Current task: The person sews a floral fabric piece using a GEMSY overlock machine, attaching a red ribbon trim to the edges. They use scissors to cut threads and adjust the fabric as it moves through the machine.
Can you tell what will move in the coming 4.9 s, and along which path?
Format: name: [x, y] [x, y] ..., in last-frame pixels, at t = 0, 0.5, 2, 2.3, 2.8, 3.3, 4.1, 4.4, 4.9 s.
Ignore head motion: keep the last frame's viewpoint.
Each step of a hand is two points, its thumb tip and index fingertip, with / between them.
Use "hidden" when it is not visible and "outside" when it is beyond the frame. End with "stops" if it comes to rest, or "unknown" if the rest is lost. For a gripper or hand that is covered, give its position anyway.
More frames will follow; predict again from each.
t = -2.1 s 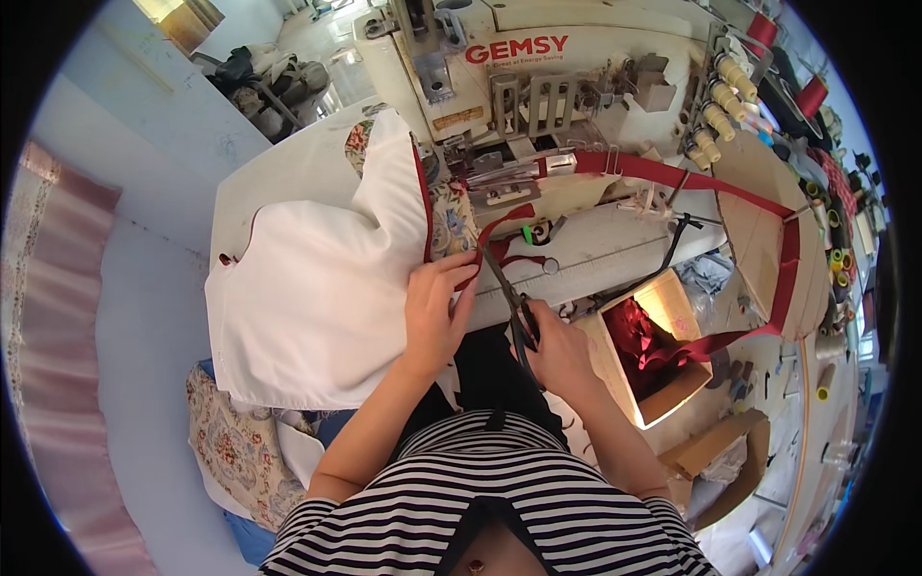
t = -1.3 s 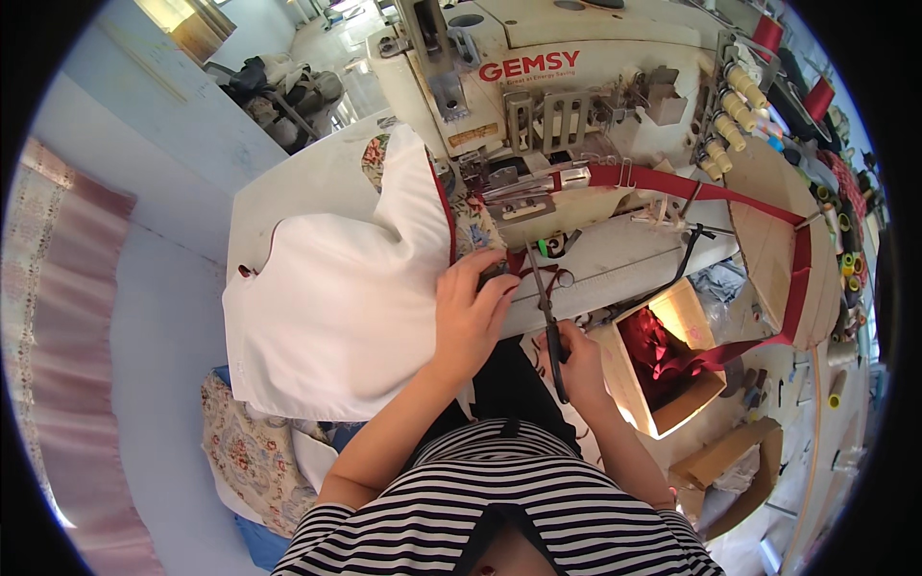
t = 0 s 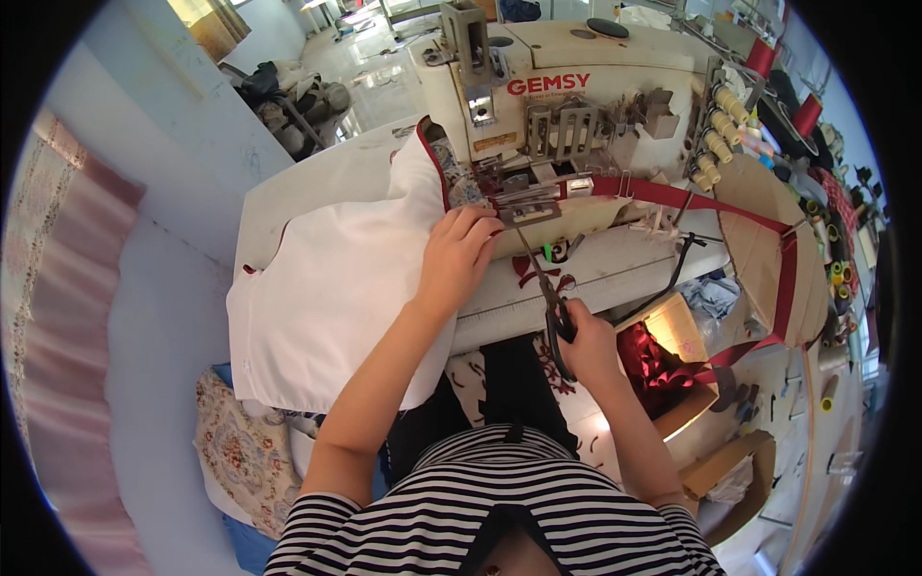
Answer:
black scissors: [552, 300] [526, 279] [483, 245] [482, 231] [645, 380] [697, 242] stops
floral vest with white lining: [343, 295] [338, 288] [328, 296] [319, 293] [341, 296] [347, 300] [320, 310] [329, 381] [429, 322]
left hand: [493, 237]/[498, 227] [456, 173]/[454, 162] [381, 175]/[377, 171] [376, 184]/[372, 181] [263, 375]/[280, 375] [283, 408]/[310, 391] [279, 405]/[289, 388] [140, 426]/[140, 401] [402, 154]/[408, 148]
right hand: [549, 326]/[563, 315] [539, 312]/[554, 293] [486, 270]/[473, 285] [476, 238]/[470, 266] [635, 369]/[635, 367] [705, 239]/[715, 240] [404, 336]/[370, 321] [370, 494]/[346, 489] [523, 354]/[515, 352]

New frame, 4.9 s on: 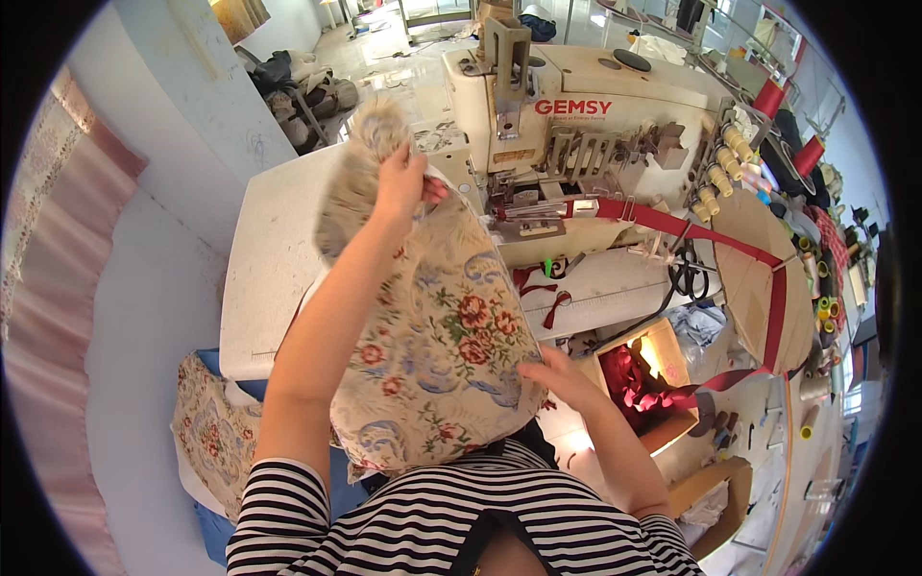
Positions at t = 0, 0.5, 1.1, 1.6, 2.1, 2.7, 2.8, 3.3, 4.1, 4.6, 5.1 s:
floral vest with white lining: [432, 324] [439, 311] [455, 305] [460, 305] [453, 300] [450, 295] [451, 290] [452, 294] [431, 297] [401, 289] [453, 295]
long red ribbon: [728, 242] [728, 242] [728, 242] [728, 242] [728, 242] [728, 242] [728, 242] [728, 242] [728, 242] [728, 242] [743, 259]
left hand: [425, 157]/[429, 152] [459, 238]/[474, 222] [486, 226]/[490, 215] [484, 223]/[486, 212] [479, 201]/[459, 197] [455, 178]/[465, 164] [453, 172]/[463, 161] [443, 146]/[445, 135] [372, 355]/[350, 335] [266, 238]/[265, 232] [395, 244]/[403, 225]
right hand: [520, 364]/[512, 362] [490, 295]/[482, 313] [518, 273]/[495, 280] [515, 270]/[495, 279] [505, 366]/[500, 373] [505, 390]/[485, 387] [504, 384]/[484, 383] [506, 361]/[486, 367] [486, 408]/[475, 407] [481, 447]/[486, 434] [773, 274]/[774, 260]

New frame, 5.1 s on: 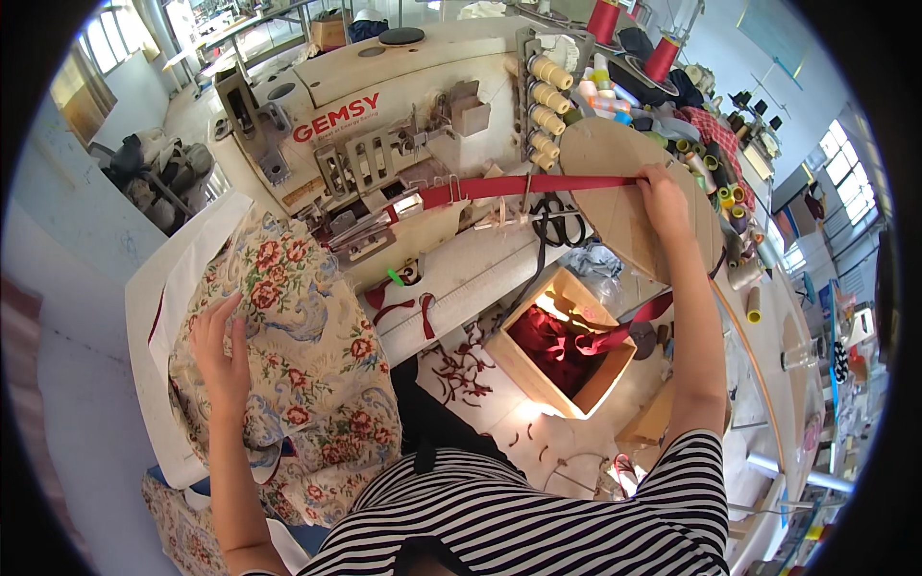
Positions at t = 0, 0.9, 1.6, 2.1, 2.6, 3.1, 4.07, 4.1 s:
long red ribbon: [605, 181] [607, 197] [629, 182] [676, 226] [632, 282] [611, 259] [626, 174] [625, 175]
left hand: [237, 319]/[237, 298] [305, 332]/[315, 319] [389, 366]/[405, 357] [520, 396]/[543, 365] [594, 267]/[615, 313] [573, 463]/[561, 462] [336, 351]/[350, 350] [327, 348]/[342, 348]
right hand: [645, 182]/[642, 168] [563, 316]/[562, 315] [705, 308]/[685, 301] [652, 330]/[619, 334] [488, 442]/[491, 429] [636, 369]/[646, 346] [543, 323]/[539, 314] [540, 305]/[536, 294]

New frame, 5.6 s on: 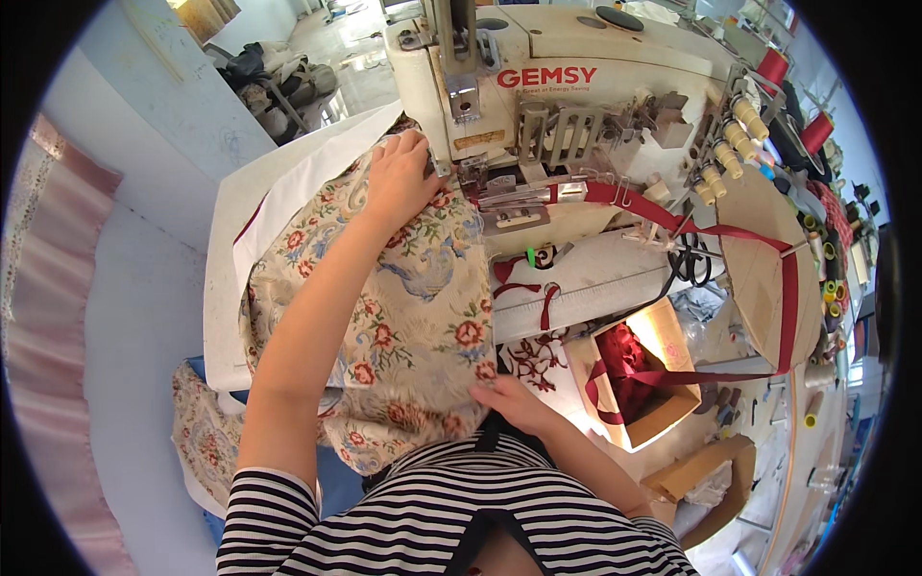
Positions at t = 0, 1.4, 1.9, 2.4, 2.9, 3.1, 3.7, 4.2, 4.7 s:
floral vest with white lining: [389, 295] [391, 288] [393, 287] [392, 285] [392, 283] [391, 282] [392, 278] [371, 295] [370, 284]
left hand: [444, 170]/[433, 149] [411, 144]/[404, 132] [417, 166]/[431, 147] [407, 142]/[411, 126] [416, 166]/[427, 148] [415, 154]/[424, 141] [378, 210]/[362, 180] [225, 179]/[215, 174] [473, 382]/[496, 357]
right hand: [469, 392]/[457, 387] [496, 379]/[480, 368] [491, 398]/[478, 391] [497, 375]/[481, 373] [491, 365]/[469, 368] [495, 348]/[471, 352] [495, 322]/[478, 330] [482, 375]/[482, 395] [509, 364]/[511, 368]

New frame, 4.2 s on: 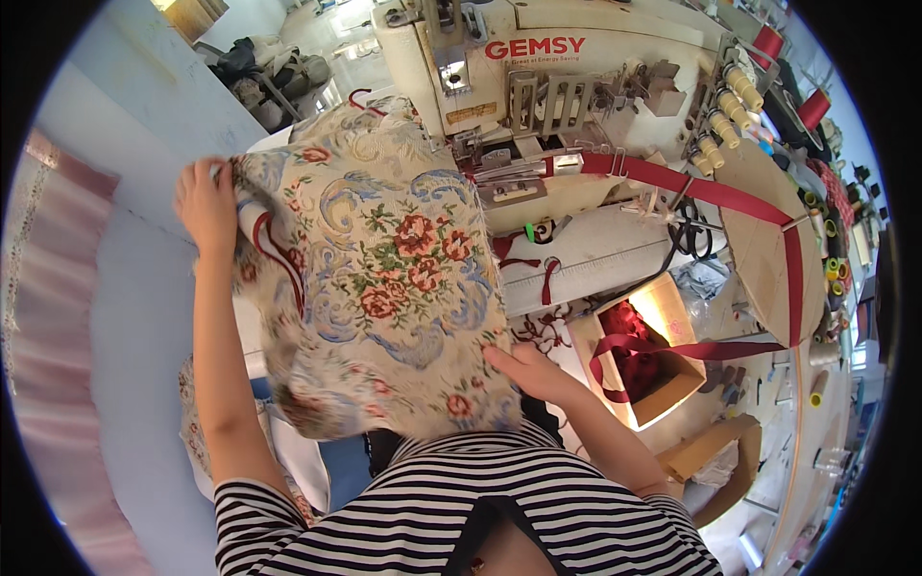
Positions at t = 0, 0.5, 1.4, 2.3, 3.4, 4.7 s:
green-handled tweezers: [529, 232] [529, 232] [550, 253] [501, 221] [502, 220] [509, 225]
left hand: [226, 166]/[216, 163] [478, 359]/[500, 333] [492, 372]/[504, 351] [499, 369]/[509, 348] [505, 360]/[513, 339] [505, 355]/[516, 333]
right hand: [487, 352]/[487, 372] [514, 338]/[515, 344] [554, 264]/[552, 236] [506, 232]/[500, 206] stops

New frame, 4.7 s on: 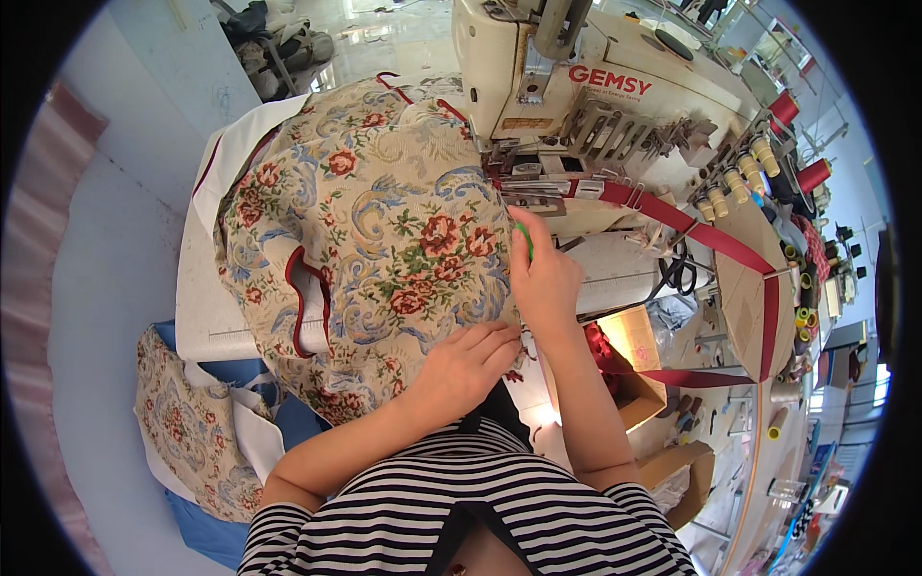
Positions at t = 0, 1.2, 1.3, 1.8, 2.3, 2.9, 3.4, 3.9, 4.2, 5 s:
green-handled tweezers: [521, 235] [532, 240] [559, 254] hidden hidden [544, 270] stops
left hand: [501, 363]/[515, 342] [500, 355]/[518, 332] [498, 351]/[520, 327] [483, 339]/[509, 316] [487, 344]/[512, 318] [483, 265]/[491, 246] [470, 232]/[486, 219] [463, 198]/[473, 191] [461, 186]/[469, 180] [295, 195]/[285, 172]
right hand: [515, 235]/[516, 213] [524, 235]/[525, 216] [545, 245]/[547, 226] [570, 297]/[570, 289] [545, 258]/[556, 254] [480, 343]/[468, 343] [484, 355]/[462, 346] [483, 325]/[460, 324] [480, 306]/[455, 305] [500, 332]/[478, 335]

